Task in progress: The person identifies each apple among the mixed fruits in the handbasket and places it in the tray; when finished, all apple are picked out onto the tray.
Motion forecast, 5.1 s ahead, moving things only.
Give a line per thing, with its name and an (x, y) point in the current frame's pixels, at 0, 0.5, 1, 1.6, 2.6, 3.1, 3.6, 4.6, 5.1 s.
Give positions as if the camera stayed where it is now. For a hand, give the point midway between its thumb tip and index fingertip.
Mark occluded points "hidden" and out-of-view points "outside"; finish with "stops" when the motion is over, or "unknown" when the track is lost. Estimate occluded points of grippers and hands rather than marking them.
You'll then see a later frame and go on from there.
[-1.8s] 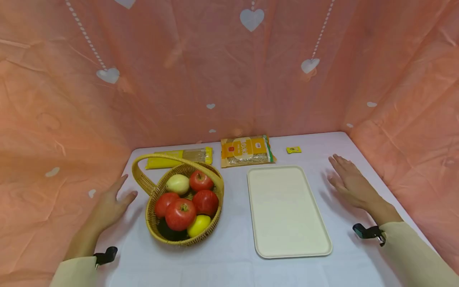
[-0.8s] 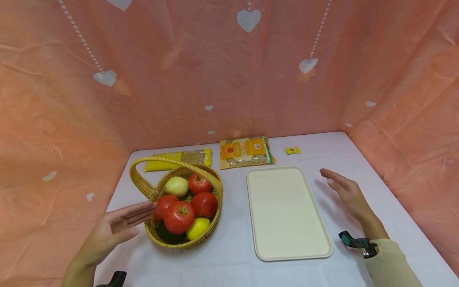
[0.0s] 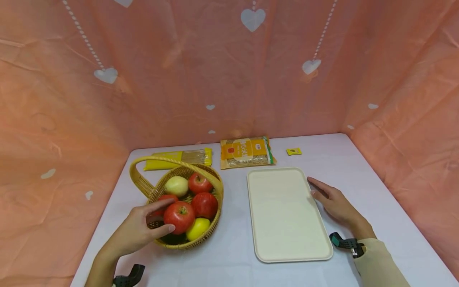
red apple: (179, 217) (179, 217) (175, 214) (190, 216) (263, 213) (284, 203) (286, 194) (298, 188) (299, 189)
left hand: (173, 213) (180, 214) (175, 212) (186, 214) (261, 211) (281, 200) (285, 191) (296, 186) (295, 186)

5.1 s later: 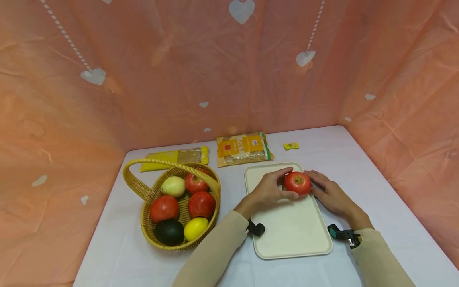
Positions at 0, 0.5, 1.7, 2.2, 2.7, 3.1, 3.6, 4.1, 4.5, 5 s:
red apple: (201, 206) (201, 206) (201, 206) (201, 206) (201, 206) (203, 203) (201, 203) (191, 202) (198, 217) (229, 218)
left hand: (293, 182) (284, 183) (194, 214) (181, 202) (194, 201) (199, 202) (198, 201) (189, 199) (195, 216) (226, 218)

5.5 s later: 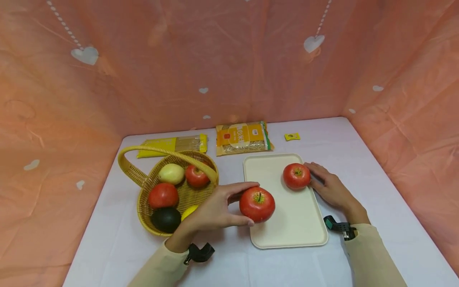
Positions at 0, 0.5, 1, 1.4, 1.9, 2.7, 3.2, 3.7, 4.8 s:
red apple: (257, 205) (274, 192) (271, 182) stops
left hand: (254, 204) (272, 192) (270, 181) (270, 178) (268, 178) (275, 188) (256, 224) (195, 202) (193, 179)

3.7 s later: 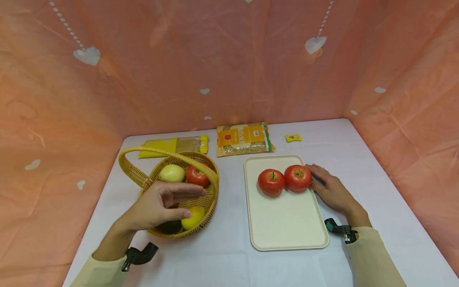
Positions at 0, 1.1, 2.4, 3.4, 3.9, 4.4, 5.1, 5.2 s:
red apple: (197, 176) (199, 177) (201, 186) (187, 197) (208, 218) (241, 217) (287, 221) (292, 222)
left hand: (195, 203) (193, 180) (200, 187) (185, 197) (205, 217) (239, 217) (284, 219) (290, 220)

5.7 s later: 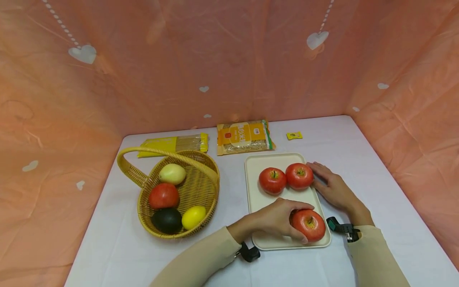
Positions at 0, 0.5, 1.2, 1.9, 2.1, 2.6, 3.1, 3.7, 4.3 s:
red apple: (164, 197) (164, 197) (164, 197) (164, 197) (164, 197) (164, 197) (166, 194) (189, 192) (200, 187)
left hand: (308, 224) (314, 221) (304, 220) (242, 243) (214, 235) (161, 212) (157, 195) (177, 191) (195, 185)

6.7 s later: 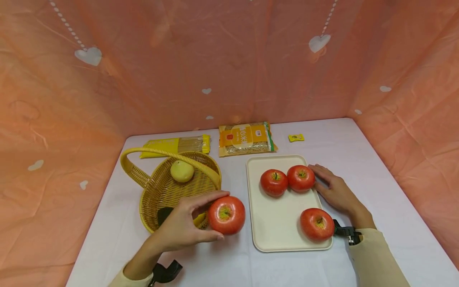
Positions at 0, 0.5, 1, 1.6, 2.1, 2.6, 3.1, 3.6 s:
red apple: (227, 215) (259, 223) (272, 222) (278, 221) stops
left hand: (224, 215) (259, 223) (271, 222) (278, 222) (279, 221) (279, 218) (263, 205) (171, 174)

